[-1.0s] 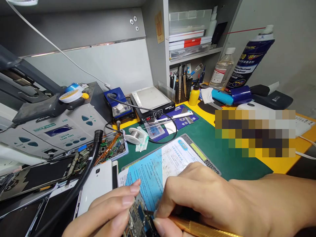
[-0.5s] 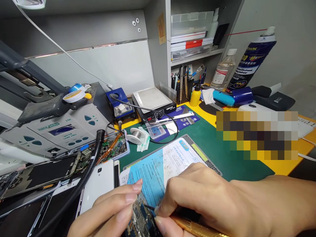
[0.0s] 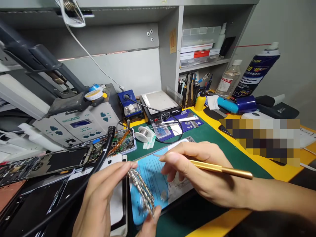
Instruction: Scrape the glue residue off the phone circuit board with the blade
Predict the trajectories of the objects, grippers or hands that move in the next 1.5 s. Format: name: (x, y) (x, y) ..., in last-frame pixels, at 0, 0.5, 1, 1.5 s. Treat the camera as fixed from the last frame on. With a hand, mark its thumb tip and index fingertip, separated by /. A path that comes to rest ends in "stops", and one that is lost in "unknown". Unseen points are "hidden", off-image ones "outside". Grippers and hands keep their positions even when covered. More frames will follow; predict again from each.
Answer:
phone circuit board: hidden (144, 171) (150, 168) (153, 174)
gold-handled precision knife: (205, 166) (188, 159) (206, 149) (187, 162)
right hand: (159, 159)/(165, 176) (161, 170)/(162, 172) (169, 147)/(165, 151) (162, 178)/(175, 174)

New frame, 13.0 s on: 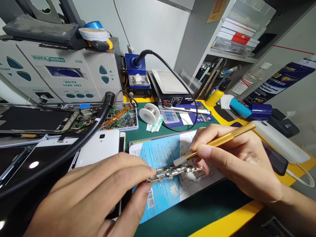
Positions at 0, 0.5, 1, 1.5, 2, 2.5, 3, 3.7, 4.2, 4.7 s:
phone circuit board: hidden hidden hidden (174, 172) (174, 171) (174, 170) (173, 171) (174, 182) (172, 172) (173, 172)
gold-handled precision knife: (210, 145) (208, 145) (206, 144) (200, 141) (200, 142) (201, 142) (198, 141) (202, 135) (214, 128) (223, 126)
right hand: (190, 145)/(200, 160) (191, 146)/(197, 157) (183, 154)/(196, 156) (182, 151)/(192, 153) (186, 147)/(194, 150) (184, 148)/(192, 153) (183, 152)/(190, 151) (189, 138)/(193, 144) (206, 137)/(200, 138) (213, 135)/(202, 136)

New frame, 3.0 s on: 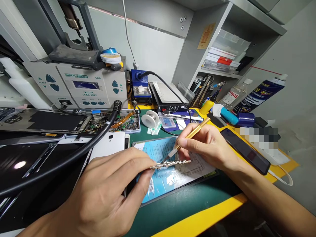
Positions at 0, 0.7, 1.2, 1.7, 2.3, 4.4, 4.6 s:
phone circuit board: (169, 164) (170, 174) (169, 166) stops
gold-handled precision knife: (188, 139) (190, 135) (198, 129) (204, 128) (201, 132) (205, 124) (207, 124)
left hand: (145, 166)/(158, 169) (144, 179)/(159, 182) (147, 177)/(162, 175) (151, 169)/(157, 164) (161, 147)/(146, 155) unknown
right hand: (176, 146)/(182, 147) (180, 135)/(184, 142) (190, 133)/(189, 137) (195, 132)/(191, 136) (192, 127)/(184, 137) (194, 128)/(187, 132) (197, 126)/(187, 132)

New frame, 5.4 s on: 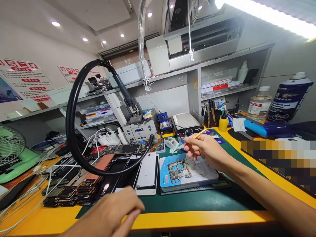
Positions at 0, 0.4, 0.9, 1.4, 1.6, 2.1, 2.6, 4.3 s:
left hand: (134, 219)/(134, 208) (132, 155)/(133, 148) (130, 155)/(130, 148) (130, 154)/(131, 147) (134, 153)/(134, 147) (132, 154)/(132, 149) (129, 154)/(128, 150) (126, 150)/(126, 145)
right hand: (178, 139)/(186, 145) (181, 135)/(181, 139) (180, 136)/(181, 141) (181, 138)/(187, 143) stops

